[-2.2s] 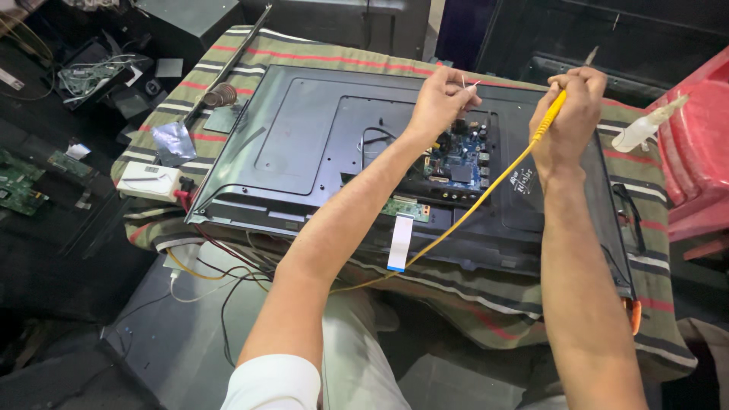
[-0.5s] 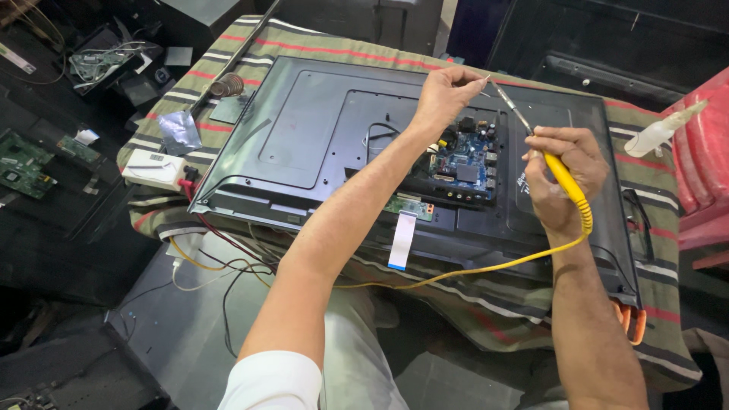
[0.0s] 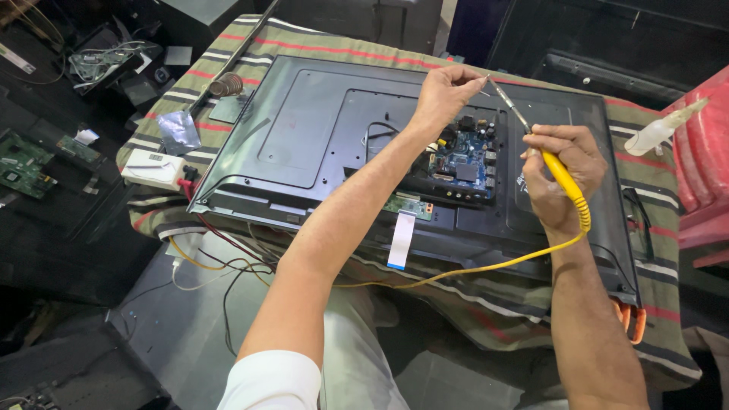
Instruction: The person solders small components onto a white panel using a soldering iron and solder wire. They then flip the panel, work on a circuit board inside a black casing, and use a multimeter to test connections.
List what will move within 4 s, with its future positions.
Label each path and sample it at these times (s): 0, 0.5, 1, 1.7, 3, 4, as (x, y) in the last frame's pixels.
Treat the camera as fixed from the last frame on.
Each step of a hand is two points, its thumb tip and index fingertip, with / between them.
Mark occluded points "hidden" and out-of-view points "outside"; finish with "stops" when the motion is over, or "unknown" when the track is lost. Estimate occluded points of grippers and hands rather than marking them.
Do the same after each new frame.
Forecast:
yellow soldering iron: (547, 156) (545, 156) (542, 156) (556, 142) (506, 97) (548, 94)

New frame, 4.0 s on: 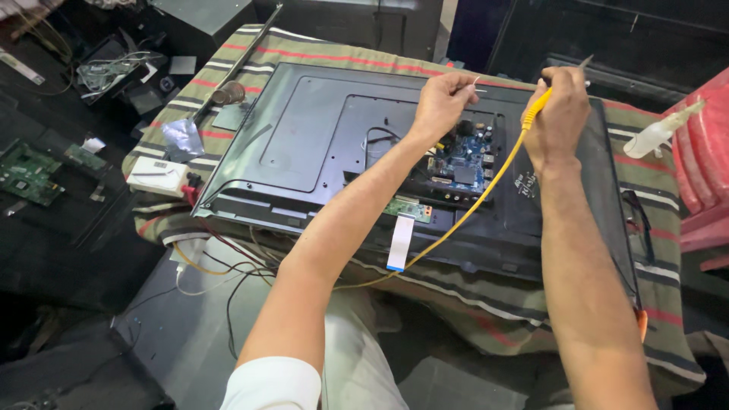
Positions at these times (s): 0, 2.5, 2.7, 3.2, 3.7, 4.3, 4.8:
yellow soldering iron: (547, 97) hidden (467, 119) (241, 145) (206, 104) (207, 123) (134, 171)
thin white wire pair: (474, 87) (447, 150) (447, 150) hidden hidden hidden hidden
black power cord: (232, 296) (232, 296) (232, 296) (212, 375) (201, 363) (171, 379) (170, 384)
left hand: (480, 78)/(486, 72) (226, 233)/(231, 224) (233, 235)/(240, 226) (185, 269)/(192, 260) (173, 316)/(180, 307) (191, 264)/(193, 255) (156, 251)/(154, 237)
right hand: (544, 83)/(547, 77) (511, 99)/(516, 94) (462, 107)/(470, 102) (263, 134)/(265, 122) (230, 99)/(228, 92) (236, 109)/(222, 105) (224, 222)/(212, 216)

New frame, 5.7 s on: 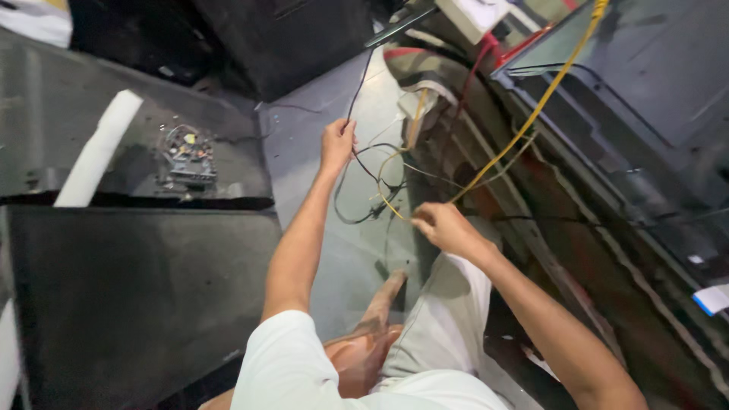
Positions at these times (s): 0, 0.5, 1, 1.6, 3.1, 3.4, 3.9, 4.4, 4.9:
black power cord: (370, 173) (366, 187) (383, 211) (364, 211) (404, 170) (411, 173) (421, 182) (431, 189) (521, 362)
left hand: (359, 114)/(363, 121) (346, 88)/(363, 91) (365, 159)/(381, 162) (271, 119)/(291, 115) (418, 97)/(429, 92) (423, 102)/(426, 97) (414, 93)/(423, 83) (417, 86)/(421, 87) (360, 113)/(365, 106)
right hand: (412, 222)/(414, 213) (355, 236)/(353, 227) (375, 204)/(387, 203) (422, 230)/(425, 227) (433, 125)/(435, 117) (431, 142)/(430, 137) (433, 195)/(429, 193) (439, 205)/(436, 200) (462, 229)/(457, 225)

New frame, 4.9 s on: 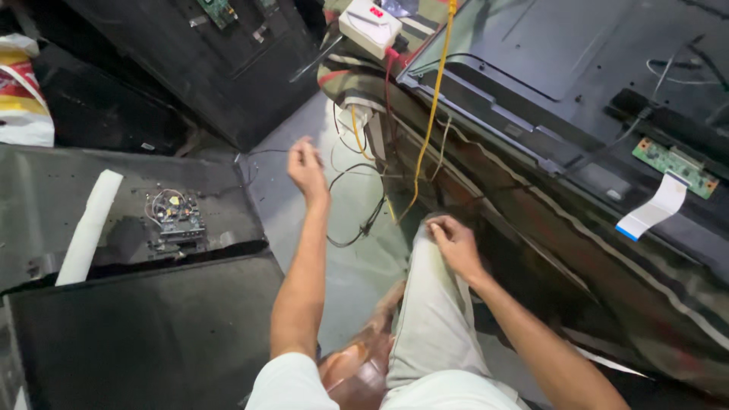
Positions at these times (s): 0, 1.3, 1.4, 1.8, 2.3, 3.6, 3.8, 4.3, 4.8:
red multimeter probe with lead: hidden (408, 224) (414, 241) (489, 312) outside outside outside outside outside
left hand: (312, 140)/(315, 133) (381, 147)/(394, 149) (371, 127)/(384, 129) (328, 84)/(343, 86) (342, 99)/(357, 101) outside outside outside outside
right hand: (431, 222)/(426, 220) (396, 243)/(397, 238) (407, 257)/(406, 258) (536, 337)/(530, 336) outside outside outside outside outside

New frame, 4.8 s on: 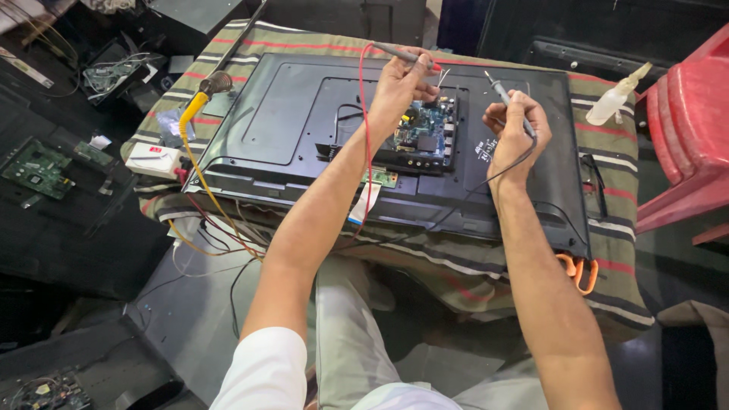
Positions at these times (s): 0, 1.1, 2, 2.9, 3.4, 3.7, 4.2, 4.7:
red multimeter probe with lead: (406, 55) (409, 59) (410, 58) (411, 59) (416, 52) (416, 50) (413, 54) (405, 31)
grey multimeter probe with black lead: (510, 105) (496, 102) (487, 99) (486, 100) (496, 94) (496, 89) (502, 95) (516, 103)
thin white wire pair: (441, 80) (448, 79) (449, 78) (450, 80) (454, 75) (455, 75) (449, 77) (439, 86)
left hand: (427, 50)/(432, 51) (429, 58)/(437, 60) (431, 58)/(436, 57) (433, 58)/(440, 57) (440, 41)/(450, 39) (441, 37)/(452, 36) (433, 48)/(444, 45) (414, 22)/(429, 31)
right hand: (520, 95)/(509, 97) (495, 96)/(494, 88) (482, 98)/(483, 88) (482, 100)/(483, 89) (488, 93)/(488, 84) (496, 91)/(494, 83) (502, 91)/(499, 87) (513, 92)/(505, 85)

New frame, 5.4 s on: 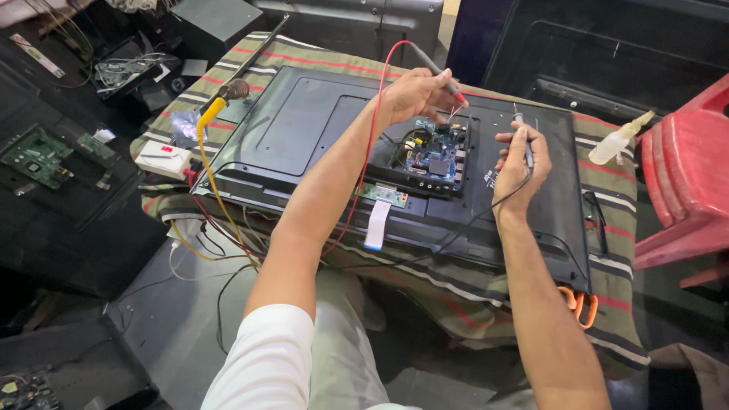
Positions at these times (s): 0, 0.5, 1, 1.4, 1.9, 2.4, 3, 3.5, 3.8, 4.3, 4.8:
red multimeter probe with lead: (436, 71) (434, 73) (431, 71) (433, 73) (435, 74) (437, 75) (440, 76) (441, 76) stops
grey multimeter probe with black lead: (524, 139) (524, 137) (517, 137) (515, 136) (489, 135) stops
left hand: (450, 68)/(459, 92) (448, 69)/(459, 90) (443, 66)/(458, 86) (445, 68)/(460, 86) (454, 71)/(467, 86) (455, 71)/(469, 86) (459, 70)/(474, 86) (464, 67)/(479, 86) stops
right hand: (522, 130)/(512, 125) (521, 130)/(513, 123) (515, 131)/(515, 119) (511, 131)/(514, 120) (484, 131)/(488, 122) (479, 133)/(484, 124) (481, 132)/(485, 123) stops

